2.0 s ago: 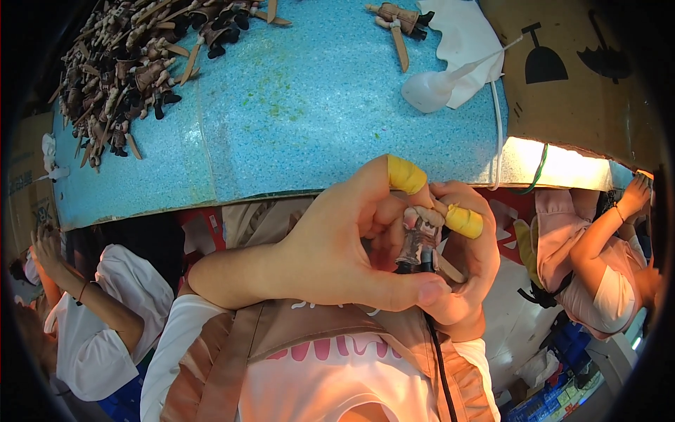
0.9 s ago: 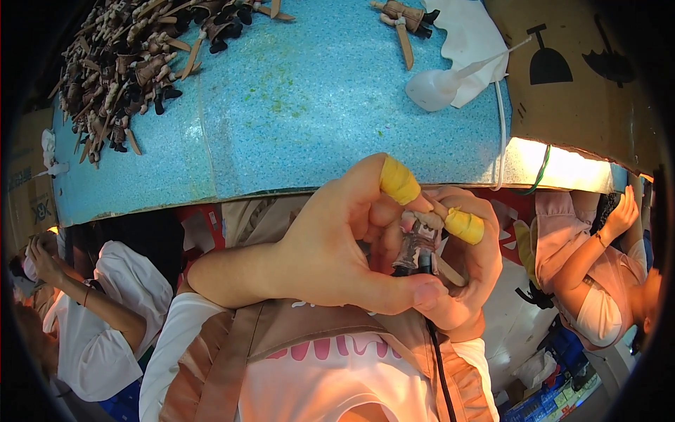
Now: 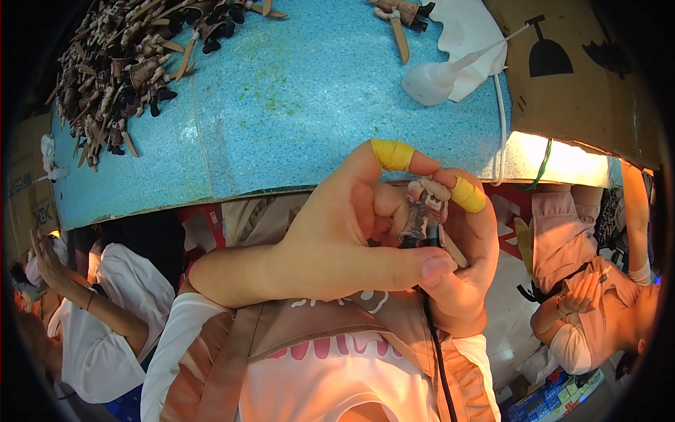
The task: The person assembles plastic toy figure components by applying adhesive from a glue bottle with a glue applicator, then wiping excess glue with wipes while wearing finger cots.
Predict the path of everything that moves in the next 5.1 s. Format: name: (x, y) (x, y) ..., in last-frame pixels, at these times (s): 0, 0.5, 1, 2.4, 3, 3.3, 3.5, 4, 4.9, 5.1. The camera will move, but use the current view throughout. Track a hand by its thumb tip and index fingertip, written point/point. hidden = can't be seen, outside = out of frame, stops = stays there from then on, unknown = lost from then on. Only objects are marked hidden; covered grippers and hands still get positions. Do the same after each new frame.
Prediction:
brown toy figure with sword: (424, 215) (418, 222) (415, 229) (435, 253) (425, 239) (432, 247) (470, 249) (479, 276) (483, 240) (486, 241)
left hand: (430, 268)/(426, 162) (423, 271)/(419, 183) (432, 273)/(415, 197) (403, 329)/(435, 214) (417, 253)/(441, 165) (436, 264)/(448, 169) (449, 293)/(499, 187) (462, 265)/(524, 257) (470, 258)/(492, 166) (481, 256)/(493, 175)
right hand: (412, 287)/(451, 169) (395, 269)/(444, 190) (395, 280)/(441, 198) (448, 291)/(467, 192) (424, 244)/(446, 225) (430, 251)/(450, 232) (493, 288)/(515, 233) (465, 268)/(498, 236) (471, 254)/(508, 243) (482, 257)/(510, 248)

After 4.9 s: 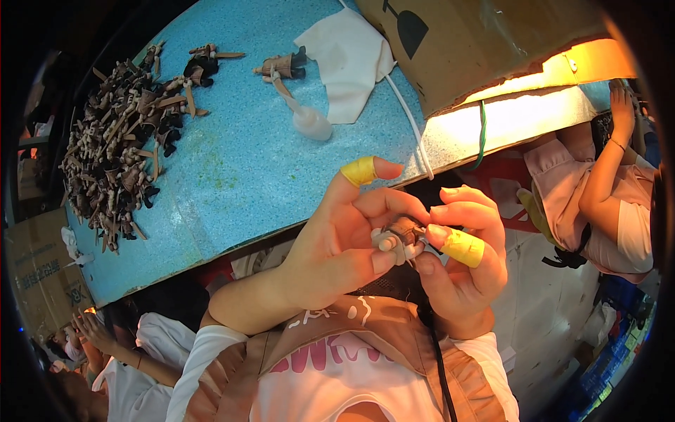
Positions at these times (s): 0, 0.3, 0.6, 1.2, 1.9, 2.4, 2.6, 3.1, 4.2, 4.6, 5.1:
brown toy figure with sword: (282, 66) (282, 66) (282, 66) (282, 66) (292, 74) (280, 157) (326, 189) (344, 210) (342, 218) stops
translucent glue bottle with nozzle: (312, 122) (312, 122) (312, 122) (312, 122) (316, 123) (420, 187) (458, 244) (448, 310) (422, 311) (425, 307) (429, 302)
left hand: (389, 258)/(394, 164) (397, 254)/(405, 170) (401, 246)/(403, 175) unknown
right hand: (407, 253)/(429, 232) (412, 254)/(437, 236) (404, 248)/(429, 237) (380, 225)/(384, 207) (319, 146)/(323, 105) (405, 215)/(416, 162) (469, 276)/(465, 207) (453, 335)/(470, 307) (445, 336)/(449, 314) (448, 335)/(452, 314) (458, 329)/(455, 309)

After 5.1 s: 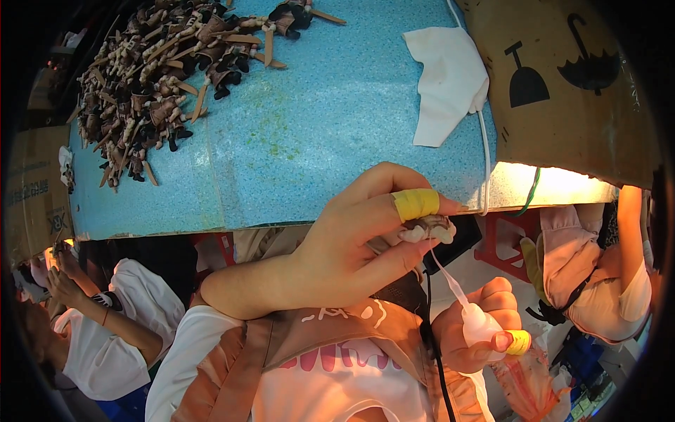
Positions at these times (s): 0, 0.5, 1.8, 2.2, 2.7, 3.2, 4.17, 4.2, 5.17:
brown toy figure with sword: (426, 229) (426, 223) (430, 220) (430, 225) (396, 200) (326, 146) (364, 149) (362, 149) (422, 228)
translucent glue bottle with nozzle: (481, 328) (494, 329) (490, 329) (491, 330) (452, 189) (421, 103) stops
left hand: (423, 240)/(445, 209) (420, 238)/(445, 204) (415, 242)/(438, 198) (416, 243)/(437, 203) (377, 227)/(379, 170) (284, 145)/(288, 108) (327, 164)/(328, 128) (327, 165)/(329, 128) (405, 249)/(418, 200)
right hand: (489, 354)/(486, 337) (500, 354)/(499, 335) (494, 352)/(495, 332) (496, 354)/(505, 328) (434, 205)/(455, 170) (496, 202)/(513, 206) (508, 50)/(514, 34) (513, 51)/(520, 35) (504, 246)/(500, 206)

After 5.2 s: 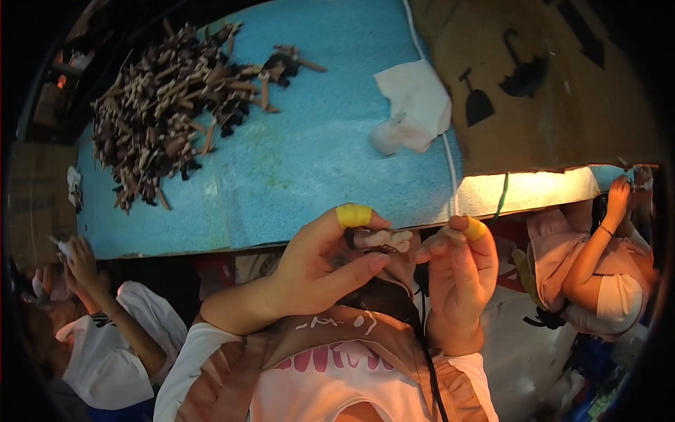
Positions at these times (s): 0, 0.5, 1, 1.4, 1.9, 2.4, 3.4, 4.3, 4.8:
brown toy figure with sword: (380, 241) (355, 263) (370, 258) (375, 260) (368, 273) (365, 256) (376, 265) (376, 274) (374, 274)
small beige plastic collar piece: (455, 235) (392, 265) (399, 261) (389, 267) (375, 283) (379, 257) (381, 242) (380, 252) (378, 252)
left hand: (377, 263)/(384, 222) (357, 281)/(358, 246) (364, 272)/(370, 242) (365, 283)/(372, 242) (357, 285)/(365, 255) (359, 276)/(368, 241) (366, 301)/(374, 228) (360, 329)/(378, 240) (359, 328)/(377, 241)
right hand: (465, 252)/(457, 218) (380, 276)/(401, 262) (390, 272)/(416, 262) (387, 274)/(405, 275) (382, 279)/(392, 272) (384, 284)/(392, 270) (367, 292)/(390, 222) (363, 324)/(391, 241) (357, 324)/(397, 232)

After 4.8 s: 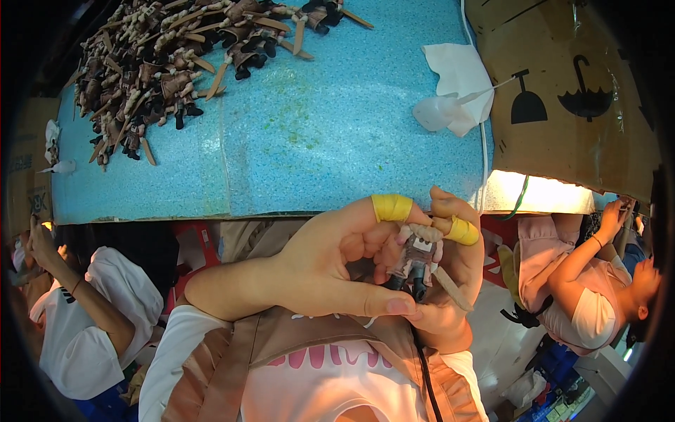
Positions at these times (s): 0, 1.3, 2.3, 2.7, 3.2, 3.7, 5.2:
brown toy figure with sword: (418, 256) (430, 237) (386, 254) (377, 243) (335, 230) (292, 209) (359, 228)
white cloth wipe: (462, 80) (462, 80) (462, 80) (462, 80) (462, 80) (462, 80) (404, 237)
small beige plastic collar piece: (425, 232) (444, 222) (382, 251) (374, 239) (341, 224) (289, 204) hidden
left hand: (397, 317)/(425, 220) (405, 275)/(428, 201) (380, 274)/(409, 232) (373, 262)/(400, 229) (344, 236)/(359, 214) (297, 217)/(304, 192) (374, 261)/(382, 193)
right hand: (386, 310)/(447, 213) (447, 307)/(465, 204) (399, 262)/(420, 246) (397, 250)/(412, 245) (370, 233)/(375, 224) (430, 141)/(475, 110) (404, 260)/(411, 239)

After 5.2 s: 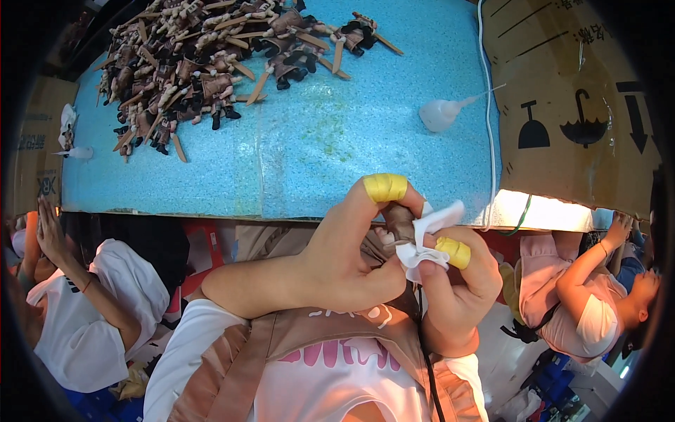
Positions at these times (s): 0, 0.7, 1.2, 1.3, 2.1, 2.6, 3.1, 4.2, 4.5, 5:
brown toy figure with sword: (399, 227) (395, 225) (393, 224) (391, 216) hidden hidden (348, 44) stops
brown toy figure with sword: (358, 34) (358, 34) (358, 34) (358, 34) (383, 42) (377, 91) (438, 258) (417, 216) stops
translucent glue bottle with nozzle: (440, 114) (440, 114) (440, 114) (440, 114) (440, 114) (491, 164) (488, 264) (460, 325) stops
white cloth wipe: (427, 241) (470, 239) (474, 150) (476, 148) (475, 130) stops
small beige plastic collar piece: hidden (389, 233) (381, 223) (378, 215) hidden hidden hidden hidden hidden hidden
left hand: (400, 261)/(412, 201) (398, 252)/(407, 174) (392, 238)/(401, 168) (390, 232)/(399, 165) (385, 48)/(382, 24) (373, 84)/(376, 57) (427, 248)/(435, 185) (404, 244)/(422, 197) stops
right hand: (424, 262)/(432, 244) (482, 241)/(493, 225) (484, 159)/(491, 126) (487, 165)/(498, 127) (450, 145)/(464, 121) (465, 173)/(481, 142) (487, 299)/(493, 226) (462, 352)/(486, 336) stops

